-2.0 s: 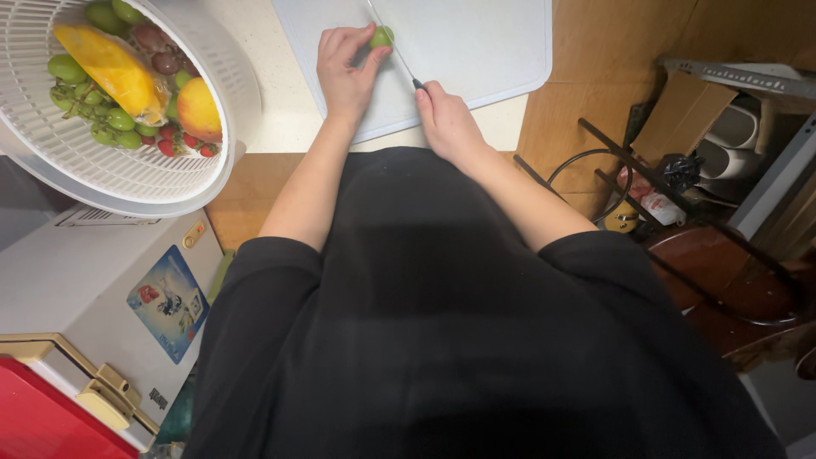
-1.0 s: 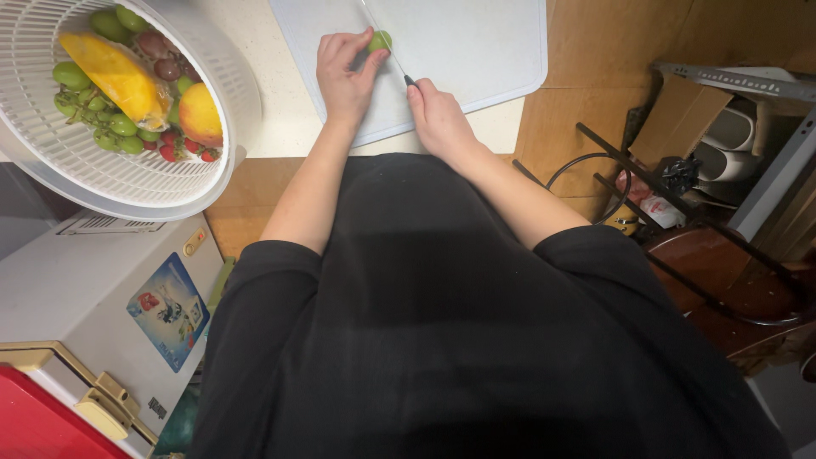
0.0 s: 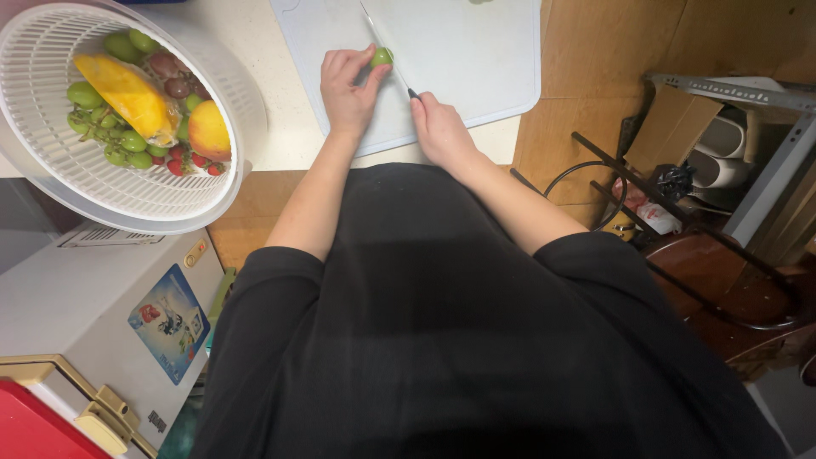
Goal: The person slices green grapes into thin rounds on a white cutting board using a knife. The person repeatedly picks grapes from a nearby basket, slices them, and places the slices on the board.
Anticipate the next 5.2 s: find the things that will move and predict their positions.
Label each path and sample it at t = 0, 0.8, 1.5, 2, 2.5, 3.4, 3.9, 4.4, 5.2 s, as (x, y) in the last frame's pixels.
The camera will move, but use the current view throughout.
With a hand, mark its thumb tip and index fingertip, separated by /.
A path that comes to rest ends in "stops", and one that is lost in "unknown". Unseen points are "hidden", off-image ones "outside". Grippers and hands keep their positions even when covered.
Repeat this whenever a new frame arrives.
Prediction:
black-handled knife: (403, 80) (394, 66) (470, 91) (497, 65) (478, 77) (409, 84) (406, 82) (418, 94) (408, 82)
green grape: (381, 57) (378, 56) (386, 52) (401, 45) (379, 71) (382, 58) (382, 60) (380, 53) (378, 50)
left hand: (388, 67)/(373, 48) (388, 67)/(372, 48) (395, 64)/(387, 38) (401, 52)/(402, 32) outside (388, 69)/(375, 51) (390, 69)/(376, 54) (388, 63)/(373, 47) (379, 61)/(369, 47)
right hand: (413, 100)/(419, 108) (405, 90)/(412, 99) (480, 116)/(474, 132) (503, 94)/(489, 111) (487, 99)/(476, 116) (424, 104)/(421, 115) (418, 101)/(423, 111) (429, 109)/(438, 122) (419, 101)/(424, 110)

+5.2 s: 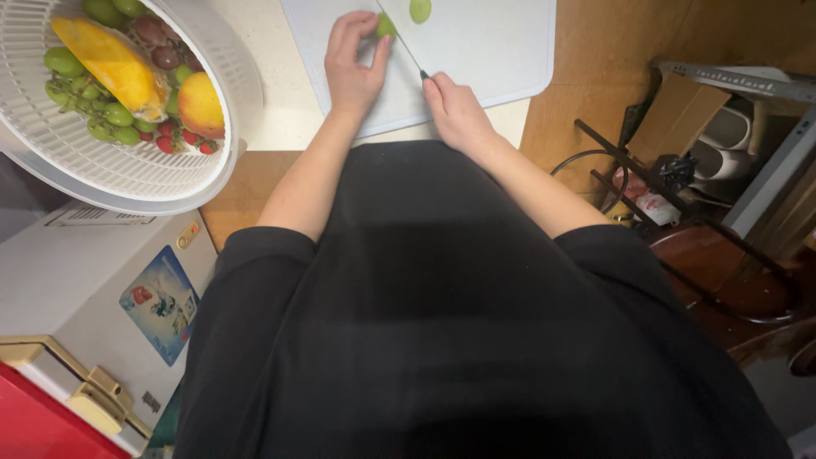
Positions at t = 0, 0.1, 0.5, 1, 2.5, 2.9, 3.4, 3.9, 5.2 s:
black-handled knife: (416, 62) (415, 61) (406, 54) (434, 86) (414, 66) (409, 62) (436, 79) (433, 71) (413, 64)
right hand: (427, 83)/(431, 92) (425, 81)/(430, 90) (417, 73)/(424, 83) (444, 103)/(453, 114) (425, 85)/(435, 97) (419, 80)/(428, 90) (446, 98)/(456, 111) (443, 92)/(449, 105) (423, 83)/(432, 95)

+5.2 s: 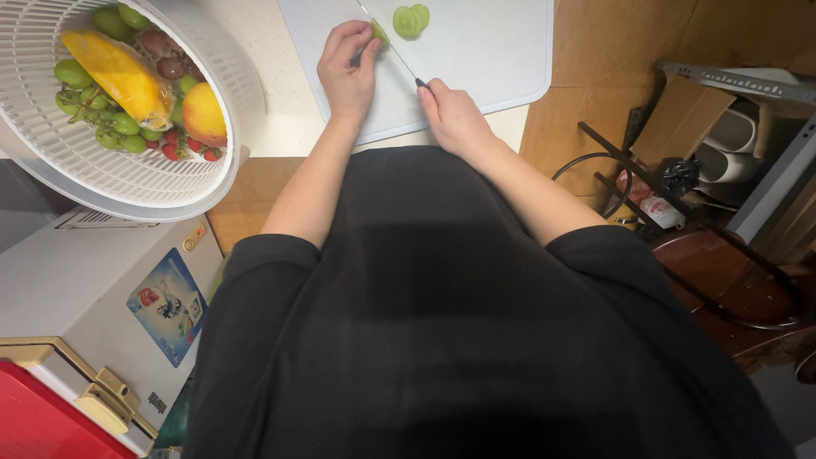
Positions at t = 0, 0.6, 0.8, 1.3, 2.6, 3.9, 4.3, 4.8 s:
black-handled knife: (411, 70) (398, 59) (423, 85) (434, 80) (406, 70) (435, 91) (439, 83) (424, 75)
left hand: (376, 41)/(371, 36) (376, 39)/(369, 33) (376, 35)/(368, 26) (377, 49)/(392, 19) (375, 41)/(369, 39) (366, 37)/(368, 22) (368, 43)/(371, 10) (371, 42)/(365, 30)
right hand: (420, 90)/(430, 101) (409, 78)/(420, 88) (431, 101)/(441, 112) (445, 100)/(456, 111) (415, 89)/(424, 99) (446, 111)/(457, 124) (449, 103)/(457, 113) (434, 96)/(441, 110)

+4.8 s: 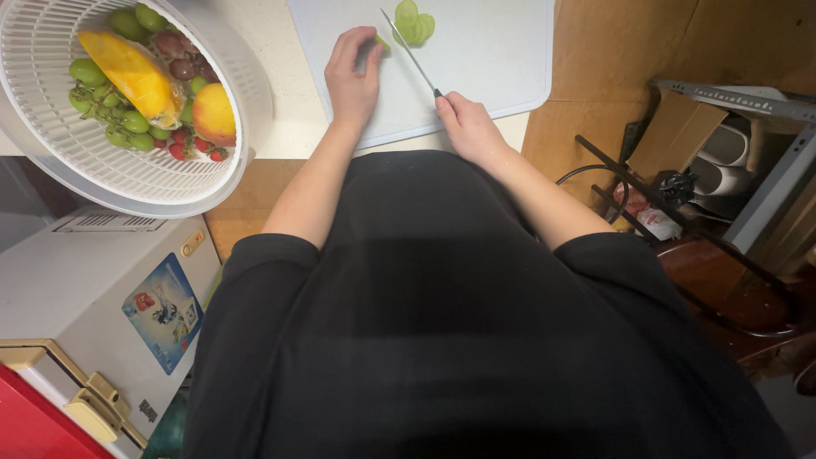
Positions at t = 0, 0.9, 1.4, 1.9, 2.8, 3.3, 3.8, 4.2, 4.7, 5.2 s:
black-handled knife: (428, 80) (412, 81) (423, 78) (409, 76) (412, 79) (412, 80) (412, 82) (412, 81) (419, 89) (461, 108)
right hand: (438, 101)/(444, 115) (423, 101)/(429, 114) (432, 98)/(435, 114) (419, 95)/(426, 108) (423, 98)/(429, 112) (422, 100)/(428, 111) (421, 99)/(429, 110) (420, 99)/(429, 109) (430, 106)/(439, 117) (473, 128)/(476, 145)

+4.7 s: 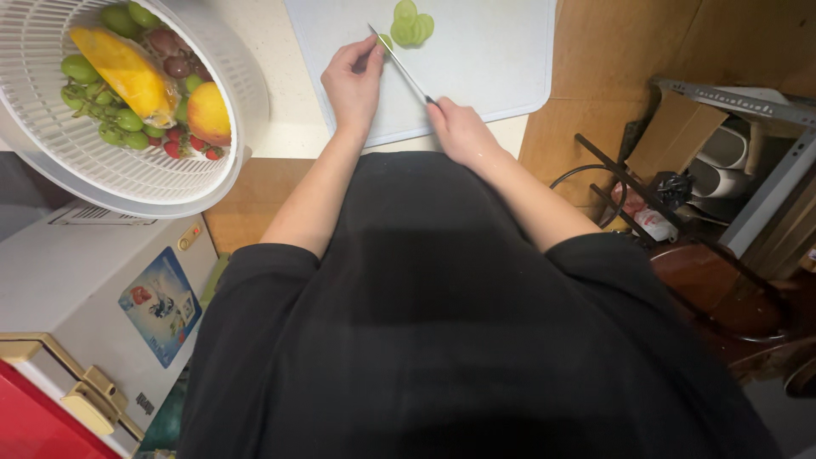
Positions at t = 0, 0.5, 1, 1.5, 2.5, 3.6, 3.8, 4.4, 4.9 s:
black-handled knife: (420, 89) (462, 109) (486, 96) (463, 110) (546, 90) (493, 94) (491, 92) (493, 89) (501, 90)
green grape: (380, 42) (368, 41) (434, 381) hidden hidden hidden hidden hidden hidden
stack of green grape slices: (411, 26) (411, 26) (411, 26) (411, 26) (371, 22) (390, 19) (395, 19) (395, 17) outside
left hand: (378, 48)/(374, 38) (376, 48)/(369, 26) (387, 296)/(396, 292) (303, 354)/(312, 353) (373, 27)/(370, 4) (395, 33)/(387, 4) (388, 32)/outside (402, 33)/outside (458, 1)/outside
right hand: (430, 107)/(440, 118) (473, 130)/(476, 147) (489, 125)/(481, 144) (465, 135)/(456, 153) (555, 113)/(547, 132) (501, 118)/(494, 138) (495, 117)/(488, 135) (498, 115)/(491, 133) (505, 116)/(496, 135)

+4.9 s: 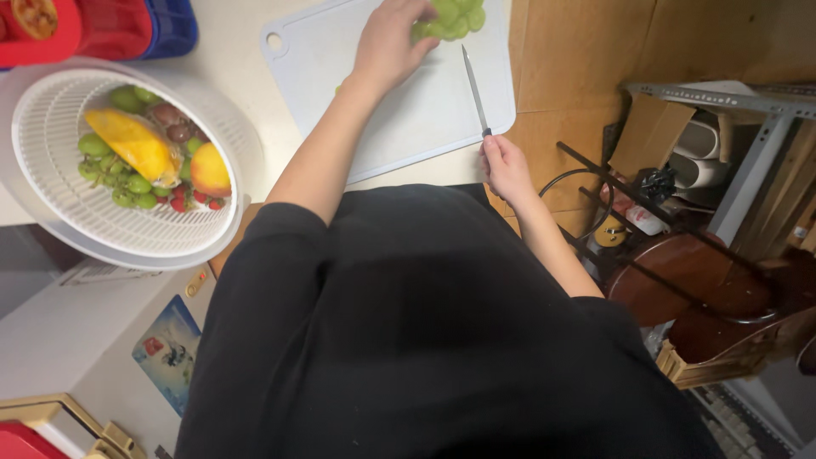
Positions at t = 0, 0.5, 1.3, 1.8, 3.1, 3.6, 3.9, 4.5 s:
black-handled knife: (482, 116) (487, 114) (491, 131) (494, 118) (304, 131) (310, 125) (341, 110) (436, 93)
single green grape slice: (339, 91) (339, 91) (415, 28) hidden hidden hidden hidden hidden
green grape: hidden hidden hidden hidden hidden (72, 126) (50, 129) (365, 73)
left hand: (434, 42)/(429, 19) (356, 49)/(342, 34) (437, 5)/outside (384, 53)/(382, 42) (127, 127)/(117, 108) (91, 125)/(58, 106) (108, 122)/(81, 103) (381, 79)/(365, 53)
right hand: (488, 139)/(482, 157) (494, 137)/(486, 154) (496, 156)/(488, 172) (506, 142)/(501, 158) (316, 157)/(313, 174) (320, 150)/(320, 167) (352, 136)/(352, 155) (443, 116)/(437, 136)

